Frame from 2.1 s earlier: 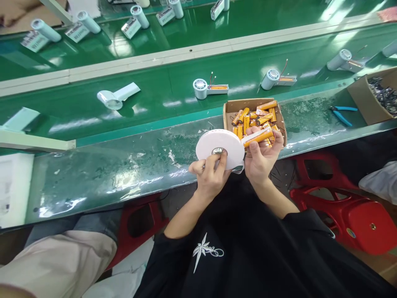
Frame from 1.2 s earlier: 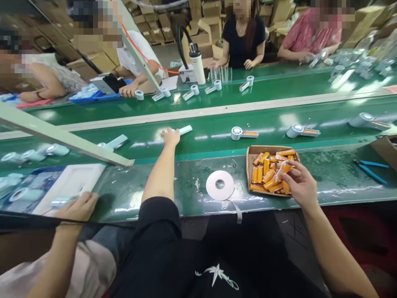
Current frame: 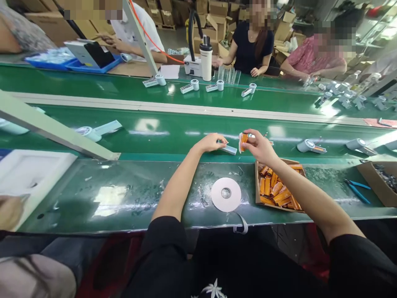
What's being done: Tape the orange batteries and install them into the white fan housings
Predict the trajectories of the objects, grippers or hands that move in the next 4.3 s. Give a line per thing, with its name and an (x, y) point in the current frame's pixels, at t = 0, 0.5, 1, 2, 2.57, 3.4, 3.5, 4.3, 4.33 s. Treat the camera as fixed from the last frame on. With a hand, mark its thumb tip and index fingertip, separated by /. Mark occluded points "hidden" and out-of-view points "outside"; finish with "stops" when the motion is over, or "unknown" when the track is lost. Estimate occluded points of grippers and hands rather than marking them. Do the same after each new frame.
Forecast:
white tape roll: (226, 194) (226, 194) (226, 194) (233, 182) (230, 189) (242, 196) (248, 200) (263, 209) (263, 208)
orange battery: (243, 142) (233, 146) (245, 146) (278, 146) stops
orange battery: hidden hidden hidden hidden hidden (306, 178) (313, 187) (280, 202) (279, 203)
white fan housing: (227, 148) (228, 150) (227, 148) (271, 149) stops
left hand: (225, 146)/(224, 147) (229, 141)/(229, 142) (230, 139)/(231, 140) (235, 202)/(232, 187) (218, 198)/(229, 190) (243, 216)/(246, 199) (246, 218)/(252, 204) (247, 222)/(264, 226) (247, 222)/(264, 226)
right hand: (242, 145)/(242, 134) (234, 151)/(231, 144) (230, 154)/(228, 150) (280, 212)/(270, 203) (269, 240)/(267, 238) (303, 181)/(301, 178) (322, 190)/(313, 187) (279, 211)/(270, 195) (279, 210)/(271, 194)

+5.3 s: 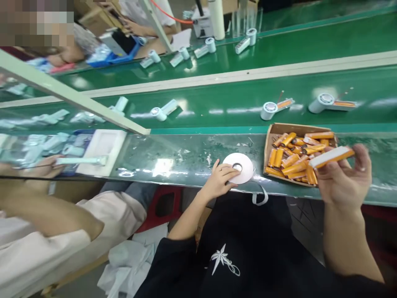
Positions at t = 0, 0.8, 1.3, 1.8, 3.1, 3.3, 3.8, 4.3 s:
white tape roll: (238, 168) (236, 169) (236, 169) (236, 169) (236, 169) (237, 169) (232, 153) (229, 161)
orange battery: (331, 156) (313, 167) (293, 146) (251, 114) (243, 101) stops
white fan housing: (163, 110) (201, 111) (227, 121) (233, 123) (240, 108) stops
left hand: (239, 190)/(242, 179) (198, 118)/(201, 118) (227, 121)/(228, 123) (230, 118)/(234, 117) (245, 155)/(249, 145) (231, 185)/(241, 173) (233, 167)/(232, 159) (228, 174)/(230, 164)
right hand: (330, 161)/(366, 148) (316, 169)/(330, 171) (281, 150)/(291, 133) (241, 120)/(237, 111) (290, 164)/(283, 161) (322, 193)/(315, 190) (246, 216)/(260, 221) (282, 145)/(274, 140)

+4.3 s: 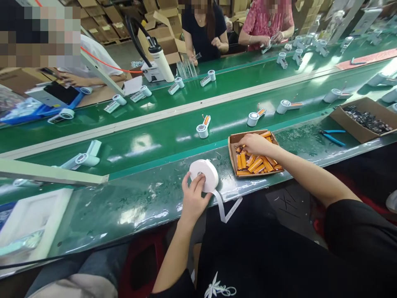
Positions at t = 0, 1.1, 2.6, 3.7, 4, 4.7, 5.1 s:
white tape roll: (203, 175) (223, 175) (217, 173) stops
orange battery: (239, 148) (244, 169) (281, 140) (247, 117) (211, 123) (214, 131) (224, 129)
white fan housing: (92, 155) (92, 155) (103, 135) (207, 133) (211, 132) (215, 133) (216, 127)
left hand: (207, 188)/(206, 178) (218, 186)/(228, 177) (120, 131)/(113, 133) (202, 130)/(205, 132) (203, 127)/(206, 127) (207, 126)/(211, 126) (217, 160)/(219, 151)
right hand: (243, 148)/(236, 146) (241, 175)/(231, 161) (270, 149)/(287, 131) (241, 121)/(246, 109) (209, 127)/(206, 119) (211, 136)/(211, 131) (237, 141)/(235, 138)

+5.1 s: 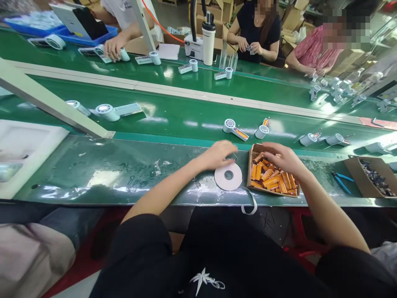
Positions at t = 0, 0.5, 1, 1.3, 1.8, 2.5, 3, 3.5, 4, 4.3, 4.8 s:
white tape roll: (228, 175) (234, 178) (211, 169) (215, 171) (238, 188) (242, 189) (228, 188) stops
orange battery: hidden hidden (280, 181) (285, 175) (289, 192) (297, 186) (296, 176) (295, 180) (284, 183) (264, 146) (237, 132)
white fan housing: (115, 111) (115, 111) (115, 111) (115, 111) (115, 111) (115, 111) (115, 111) (154, 113) (225, 133) (228, 134) (233, 134)
left hand: (233, 163)/(237, 155) (229, 189)/(233, 184) (216, 183)/(211, 174) (218, 186)/(216, 177) (226, 197)/(240, 193) (238, 202)/(246, 191) (222, 201)/(224, 180) (163, 110)/(156, 113) (219, 137)/(223, 138) (225, 132)/(227, 132) (229, 127)/(231, 128)
right hand: (262, 154)/(259, 150) (255, 217)/(250, 214) (268, 186)/(261, 179) (272, 174)/(270, 163) (262, 196)/(261, 183) (272, 188)/(282, 175) (275, 183)/(291, 169) (277, 184)/(282, 168) (274, 190)/(277, 173) (257, 148)/(262, 138) (234, 136)/(233, 130)

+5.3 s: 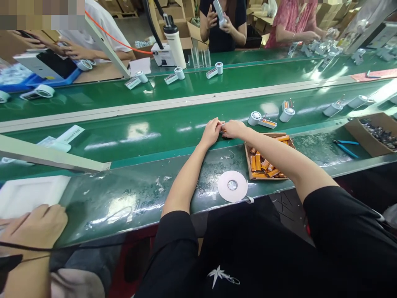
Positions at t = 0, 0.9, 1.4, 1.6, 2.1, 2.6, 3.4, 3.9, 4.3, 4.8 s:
white tape roll: (233, 185) (231, 169) (210, 174) (222, 173) (247, 183) (245, 182) (253, 176) (211, 173) (208, 170) (208, 170)
orange battery: (235, 128) (260, 130) (260, 130) (260, 130) (260, 130) (260, 130) (260, 130) (260, 130) (272, 125) (272, 125)
orange battery: hidden hidden hidden (282, 160) (287, 171) (268, 174) (285, 163) (317, 151) (288, 152) (280, 157)
white fan housing: (221, 128) (249, 129) (249, 129) (249, 129) (249, 129) (249, 129) (249, 129) (249, 129) (262, 122) (262, 121)
left hand: (220, 125)/(223, 123) (229, 187)/(231, 176) (219, 191)/(209, 181) (226, 189)/(219, 179) (242, 196)/(250, 189) (237, 192)/(247, 185) (264, 193)/(256, 178) (211, 171)/(206, 162) (263, 123)/(260, 124) (266, 127)/(260, 129)
right hand: (224, 136)/(224, 132) (265, 208)/(253, 199) (285, 166)/(281, 160) (278, 158)/(275, 152) (288, 180)/(301, 179) (278, 186)/(278, 183) (287, 166)/(286, 148) (314, 152)/(324, 141) (286, 155)/(285, 143) (280, 161)/(277, 149)

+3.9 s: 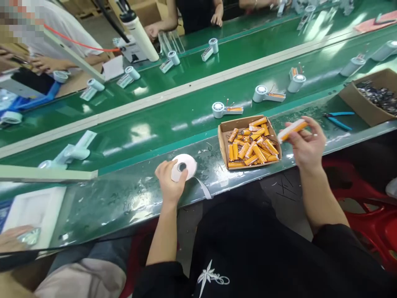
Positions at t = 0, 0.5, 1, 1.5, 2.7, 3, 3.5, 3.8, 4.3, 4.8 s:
orange battery: (234, 109) (245, 107) (246, 108) hidden (236, 95) stops
orange battery: (293, 130) (268, 133) (258, 137) (254, 138) (256, 135) (259, 137) (234, 120) (195, 105) (200, 106) (205, 115)
white fan housing: (225, 109) (235, 106) (235, 106) hidden (225, 93) stops
white fan housing: (81, 147) (81, 147) (81, 147) (81, 147) (107, 136) (133, 128) (190, 118) (193, 119) (197, 118) (200, 118)
left hand: (187, 165)/(182, 156) (244, 106)/(242, 107) (249, 109)/(244, 113) unknown
right hand: (289, 132)/(302, 117) (259, 139)/(261, 126) (253, 147)/(252, 134) (255, 144)/(260, 131) (262, 136)/(267, 125) (261, 137)/(265, 125) (237, 126)/(241, 113) (200, 112)/(195, 102) (204, 114)/(199, 106) (210, 120)/(205, 115)

